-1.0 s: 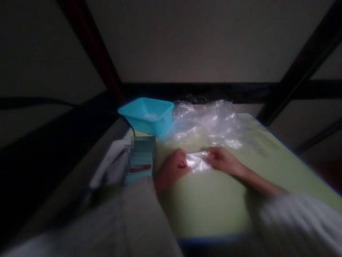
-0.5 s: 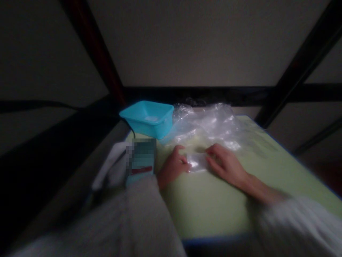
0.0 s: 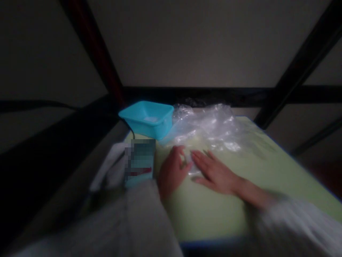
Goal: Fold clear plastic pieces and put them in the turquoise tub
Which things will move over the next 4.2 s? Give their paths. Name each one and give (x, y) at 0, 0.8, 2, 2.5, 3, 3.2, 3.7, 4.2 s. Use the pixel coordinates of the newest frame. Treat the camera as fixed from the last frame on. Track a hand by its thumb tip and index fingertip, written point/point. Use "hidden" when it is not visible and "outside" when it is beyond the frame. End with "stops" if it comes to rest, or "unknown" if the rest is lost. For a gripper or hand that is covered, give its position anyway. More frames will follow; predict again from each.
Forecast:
small folded clear plastic piece: (196, 164) (197, 168) (198, 163) (201, 167) (202, 168) (201, 167) (199, 165) (199, 164)
left hand: (189, 164)/(185, 150) (202, 182)/(197, 162) (193, 179)/(197, 164) (193, 170)/(194, 175) (195, 168)/(200, 164) (192, 169)/(197, 166) (189, 168)/(193, 161) (189, 168)/(193, 162)
right hand: (195, 183)/(192, 158) (194, 186)/(192, 158) (208, 171)/(205, 174) (205, 161)/(208, 156) (204, 160)/(208, 155) (204, 160)/(206, 155) (204, 173)/(199, 158) (201, 177)/(198, 159)

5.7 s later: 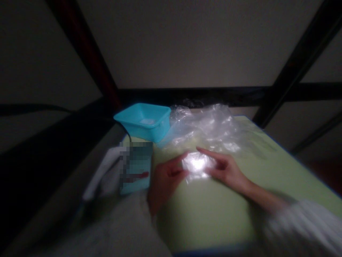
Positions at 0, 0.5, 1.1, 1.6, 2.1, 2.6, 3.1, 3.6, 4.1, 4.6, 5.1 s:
small folded clear plastic piece: (199, 165) (198, 167) (198, 166) (196, 161) (200, 158) (200, 184) (196, 159) (204, 153) (202, 161) (240, 124) (198, 144)
turquoise plastic tub: (144, 121) (144, 121) (144, 121) (144, 121) (144, 121) (144, 121) (144, 121) (144, 121) (147, 120) (189, 127) (207, 148)
left hand: (190, 172)/(187, 154) (192, 172)/(181, 146) (186, 165)/(180, 149) (185, 163)/(178, 151) (189, 176)/(191, 170) (191, 174)/(187, 160) (184, 162)/(179, 150) (159, 137)/(156, 122) (157, 131)/(160, 129) (182, 166)/(187, 151) (192, 184)/(200, 172)
right hand: (203, 172)/(198, 150) (204, 171)/(198, 151) (205, 167)/(201, 153) (206, 167)/(201, 152) (208, 162)/(205, 149) (205, 181)/(198, 169) (196, 159)/(197, 139) (206, 153)/(205, 138) (203, 160)/(201, 145) (242, 123)/(242, 120) (212, 142)/(206, 146)

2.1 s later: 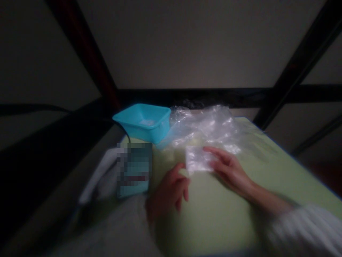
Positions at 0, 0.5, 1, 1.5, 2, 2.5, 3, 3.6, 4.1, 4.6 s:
small folded clear plastic piece: (200, 160) (201, 187) (196, 161) (204, 155) (202, 163) (243, 125) (199, 146) (197, 143) (199, 146) (198, 147)
turquoise plastic tub: (144, 122) (144, 122) (144, 122) (144, 122) (147, 120) (189, 128) (208, 150) (209, 152) stops
left hand: (189, 179)/(191, 172) (191, 177)/(187, 162) (184, 164)/(178, 152) (159, 138)/(156, 123) (156, 132)/(160, 129) (182, 169)/(188, 153) (192, 187)/(200, 175) (196, 191)/(202, 181) stops
right hand: (209, 164)/(205, 150) (205, 184)/(199, 171) (196, 162)/(197, 141) (206, 155)/(206, 139) (203, 162)/(201, 146) (245, 125)/(245, 122) (213, 144)/(207, 148) (205, 162)/(199, 165) (212, 164)/(202, 163) (213, 163)/(202, 161)

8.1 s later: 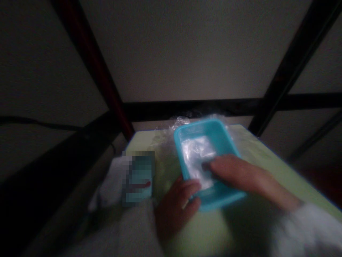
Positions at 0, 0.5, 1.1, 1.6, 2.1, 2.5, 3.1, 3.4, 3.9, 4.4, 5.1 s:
small folded clear plastic piece: (199, 157) (200, 157) (202, 156) (199, 156) (197, 156) (180, 139) (143, 129) (146, 132) stops
turquoise plastic tub: (209, 164) (210, 164) (211, 165) (209, 164) (204, 161) (180, 133) (139, 126) (142, 129) (143, 133) stops
large clear plastic sheet: hidden hidden hidden hidden hidden hidden hidden (210, 142) (210, 144) (208, 163) (215, 191)
left hand: (195, 197)/(201, 187) (195, 197)/(202, 187) (196, 198)/(204, 191) (197, 198)/(204, 191) (192, 194)/(197, 185) (176, 166)/(179, 163) (148, 141)/(148, 139) (150, 142)/(150, 139) (158, 147)/(158, 135) (188, 182)/(196, 169) (199, 200)/(207, 195)
right hand: (214, 172)/(207, 175) (216, 177)/(209, 185) (213, 186)/(209, 195) (206, 186)/(203, 193) (220, 175)/(210, 181) (221, 149)/(215, 150) (220, 152)/(215, 150) (213, 156)/(211, 148) (213, 155)/(211, 145) (208, 207)/(192, 198) (220, 160)/(221, 154)

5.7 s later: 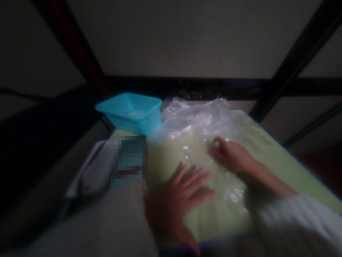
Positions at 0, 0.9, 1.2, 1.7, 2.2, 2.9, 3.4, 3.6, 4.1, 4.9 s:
large clear plastic sheet: (208, 182) (202, 186) (202, 185) (199, 183) (195, 178) (197, 180) (198, 181) (200, 180) (257, 138) (207, 176)
left hand: (205, 252)/(217, 194) (180, 170)/(183, 155) (176, 168)/(181, 155) (181, 157)/(179, 154) (174, 146)/(175, 153) (163, 145)/(167, 155) (163, 145)/(167, 154) (165, 144)/(168, 153) (166, 143)/(171, 153) (196, 193)/(202, 172)
right hand: (213, 152)/(213, 144) (210, 159)/(207, 148) (210, 158)/(207, 148) (209, 154)/(208, 145) (204, 148)/(205, 144) (210, 142)/(213, 150) (209, 140)/(215, 149) (208, 142)/(211, 148) (306, 91)/(268, 95) (220, 145)/(222, 147)

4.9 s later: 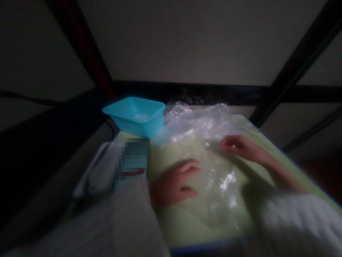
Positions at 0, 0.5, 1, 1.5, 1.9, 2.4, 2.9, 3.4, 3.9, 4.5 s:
large clear plastic sheet: (208, 178) (206, 180) (200, 173) (199, 173) (198, 172) (202, 172) (206, 174) (206, 181) stops
left hand: (198, 196)/(204, 175) (194, 198)/(199, 169) (190, 189)/(192, 164) unknown
right hand: (222, 148)/(223, 151) (232, 169)/(219, 155) (227, 169)/(226, 162) (224, 173)/(220, 164) (220, 169)/(217, 159) (233, 161)/(229, 153) (259, 220)/(238, 218) (233, 187)/(225, 185) (200, 171)/(190, 154) (210, 169)/(202, 148)

